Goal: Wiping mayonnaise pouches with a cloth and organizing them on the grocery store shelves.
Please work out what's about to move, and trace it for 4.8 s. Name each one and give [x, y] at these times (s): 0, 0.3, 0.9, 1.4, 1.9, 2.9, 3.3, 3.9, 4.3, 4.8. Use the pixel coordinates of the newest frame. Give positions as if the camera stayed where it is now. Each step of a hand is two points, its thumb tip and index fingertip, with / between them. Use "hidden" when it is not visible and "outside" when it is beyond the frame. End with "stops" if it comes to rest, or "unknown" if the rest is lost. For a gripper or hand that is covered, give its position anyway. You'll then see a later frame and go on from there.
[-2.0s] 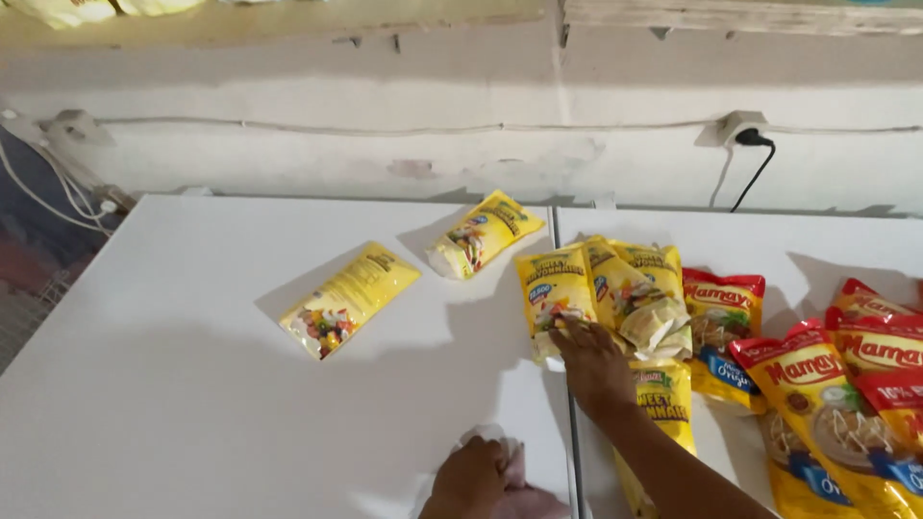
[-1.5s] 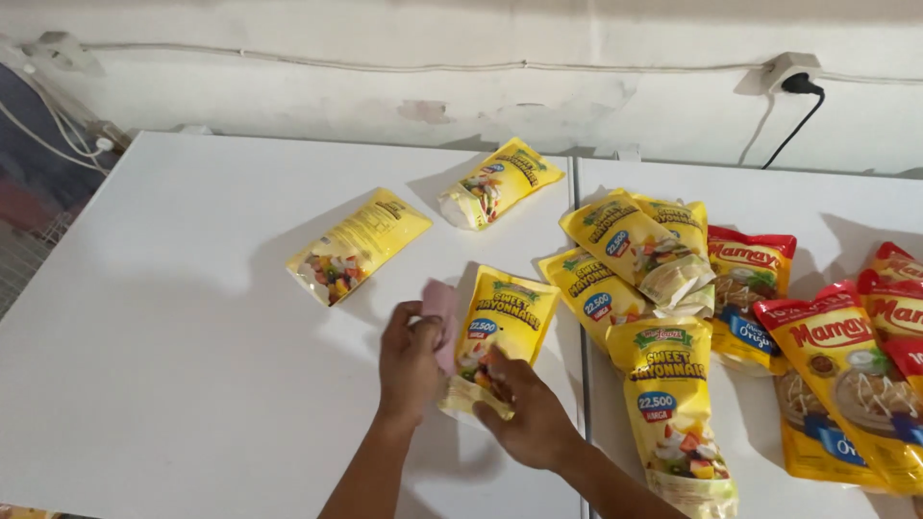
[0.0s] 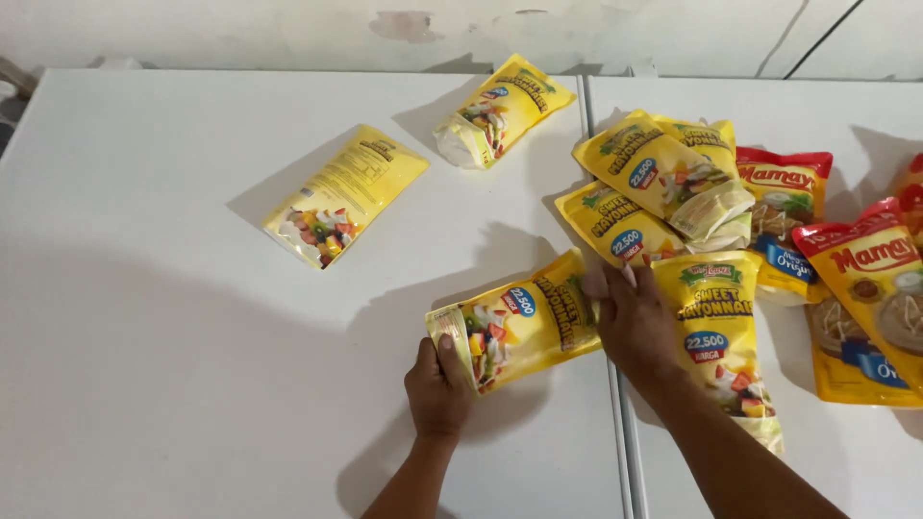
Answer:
mauve cleaning cloth: [600, 280] [477, 353] [555, 325] [535, 312] [579, 269] [543, 281] [450, 325] [537, 266] [498, 337] [577, 322]
right hand: [586, 302]/[578, 267] [521, 353]/[511, 338] [594, 273]/[621, 272] [535, 342]/[539, 296] [578, 307]/[572, 270] [562, 311]/[552, 285] [476, 325]/[456, 315] [543, 295]/[523, 271] [525, 357]/[504, 336] [591, 346]/[568, 327]

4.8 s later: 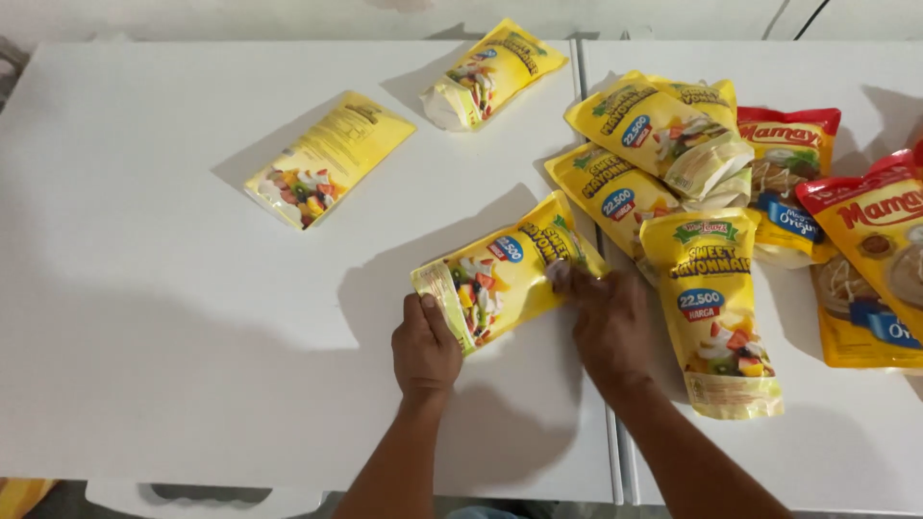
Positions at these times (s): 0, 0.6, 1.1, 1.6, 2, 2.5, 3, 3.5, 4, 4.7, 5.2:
yellow sweet mayonnaise pouch: [505, 274] [508, 273] [509, 269] [503, 269] [513, 255] [517, 252] [527, 244] [521, 248] [530, 263] [505, 256] [520, 250]
mauve cleaning cloth: [565, 274] [512, 290] [488, 320] [595, 267] [611, 257] [587, 212] [455, 273] [475, 268] [458, 268] [570, 246] [452, 281]
left hand: [427, 297]/[434, 307] [436, 296]/[434, 305] [436, 293]/[432, 303] [445, 293]/[440, 303] [451, 290]/[449, 301] [482, 291]/[457, 285] [466, 296]/[456, 304] [456, 289]/[459, 311] [461, 293]/[458, 313] [445, 296]/[451, 313] [450, 294]/[456, 312]
right hand: [580, 299]/[556, 278] [544, 309]/[524, 285] [518, 312]/[510, 299] [592, 254]/[605, 247] [609, 229]/[604, 225] [602, 218]/[621, 188] [439, 306]/[449, 271] [495, 264]/[492, 252] [468, 251]/[469, 245] [561, 262]/[568, 252] [474, 275]/[468, 262]

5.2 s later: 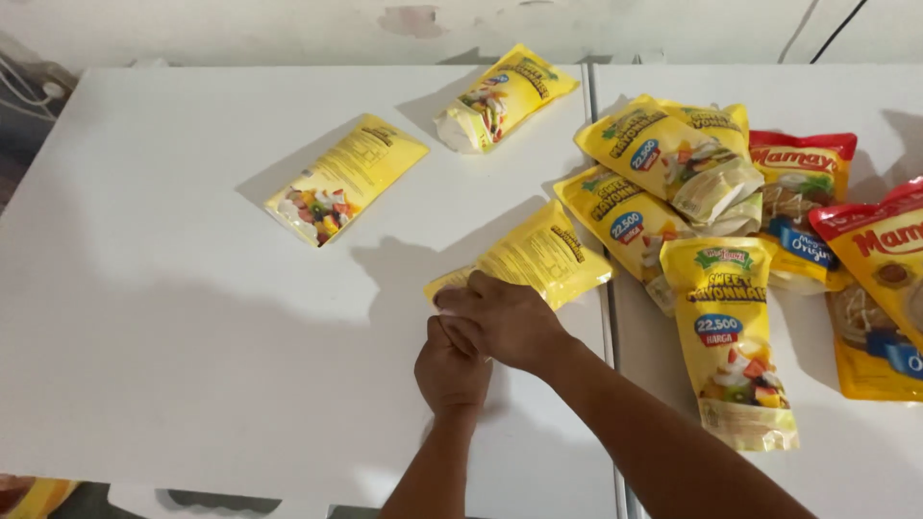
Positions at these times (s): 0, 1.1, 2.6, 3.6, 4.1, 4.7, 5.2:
yellow sweet mayonnaise pouch: [522, 270] [547, 276] [697, 283] hidden hidden hidden hidden
mauve cleaning cloth: [453, 300] [572, 328] hidden hidden hidden hidden hidden
left hand: [452, 312]/[458, 330] [531, 324]/[505, 268] [664, 286]/[662, 294] outside unknown
right hand: [475, 295]/[470, 282] [556, 350]/[570, 316] [691, 205]/[655, 220] unknown

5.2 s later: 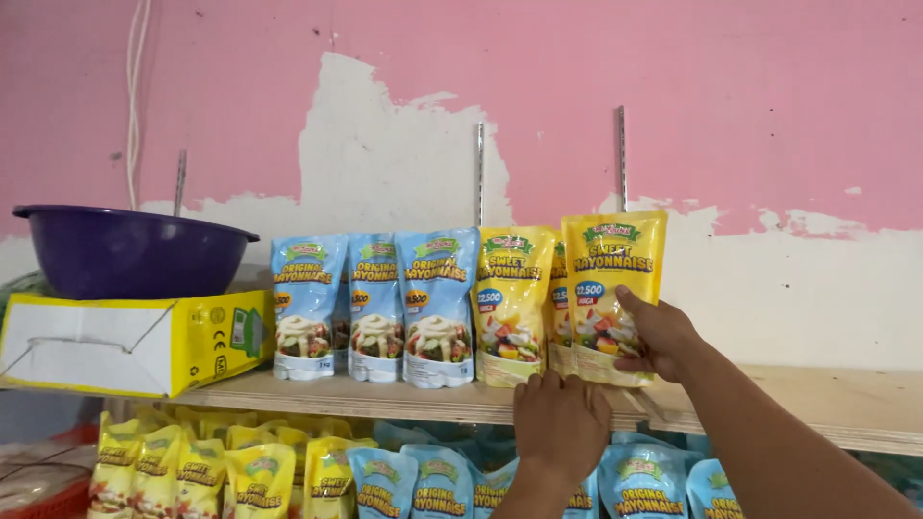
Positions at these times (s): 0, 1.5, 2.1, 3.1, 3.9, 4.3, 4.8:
yellow sweet mayonnaise pouch: [610, 297] [590, 301] [604, 304] hidden hidden hidden hidden
left hand: [598, 390]/[577, 399] [592, 391]/[577, 396] [607, 423]/[592, 400] unknown
right hand: [620, 289]/[615, 306] [594, 343]/[594, 345] [660, 436]/[678, 392] outside outside outside outside

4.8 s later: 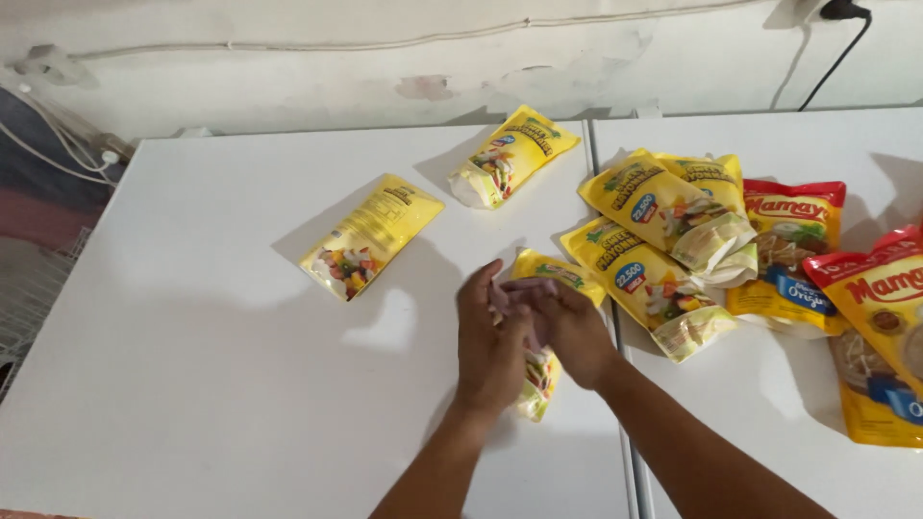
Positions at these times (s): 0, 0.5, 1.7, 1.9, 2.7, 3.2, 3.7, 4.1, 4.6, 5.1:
yellow sweet mayonnaise pouch: [548, 329] [509, 329] [522, 332] [529, 322] [531, 328] [516, 333] [513, 331] [520, 328] stops
mauve cleaning cloth: [522, 303] [555, 284] [527, 274] [457, 327] [506, 290] [558, 320] [548, 303] [582, 282] [594, 287] hidden
left hand: [510, 305]/[501, 281] [463, 347]/[446, 352] [462, 350]/[473, 346] [461, 353]/[467, 345] [464, 349]/[463, 341] [448, 347]/[456, 357] [455, 355]/[462, 371] [457, 358]/[458, 369] [459, 356]/[460, 368] [489, 396]/[481, 380]
right hand: [544, 284]/[523, 284] [559, 298]/[585, 280] [546, 298]/[517, 274] [487, 358]/[447, 344] [531, 328]/[507, 290] [580, 346]/[553, 309] [563, 320]/[546, 292] [582, 288]/[561, 265] [594, 302]/[582, 281] [602, 310]/[616, 286]

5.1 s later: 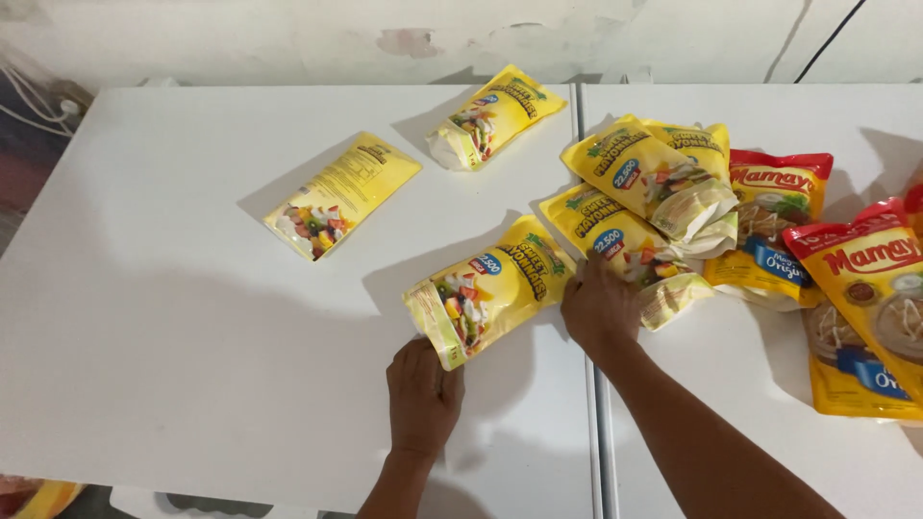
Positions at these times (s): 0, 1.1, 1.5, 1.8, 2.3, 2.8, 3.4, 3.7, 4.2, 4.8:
yellow sweet mayonnaise pouch: [490, 291] [485, 303] [493, 302] [485, 301] [477, 303] [474, 295] [485, 275] [519, 299] [681, 318] [787, 300]
mauve cleaning cloth: hidden [540, 253] [420, 305] [545, 213] [562, 256] [564, 280] [521, 382] stops
left hand: [454, 361]/[446, 345] [419, 324]/[424, 349] [415, 329]/[426, 350] [411, 326]/[423, 347] [409, 319]/[421, 340] [418, 324]/[399, 329] [484, 285]/[479, 247] [495, 281]/[534, 291] [676, 360]/[682, 344] [823, 347]/[796, 305]
right hand: [577, 278]/[593, 254] [549, 279]/[525, 253] [446, 321]/[430, 299] [550, 254]/[525, 231] [555, 310]/[538, 270] [560, 348]/[545, 295] [547, 347]/[560, 316] [602, 257]/[561, 270] [725, 216]/[681, 226] [817, 180]/[761, 202]

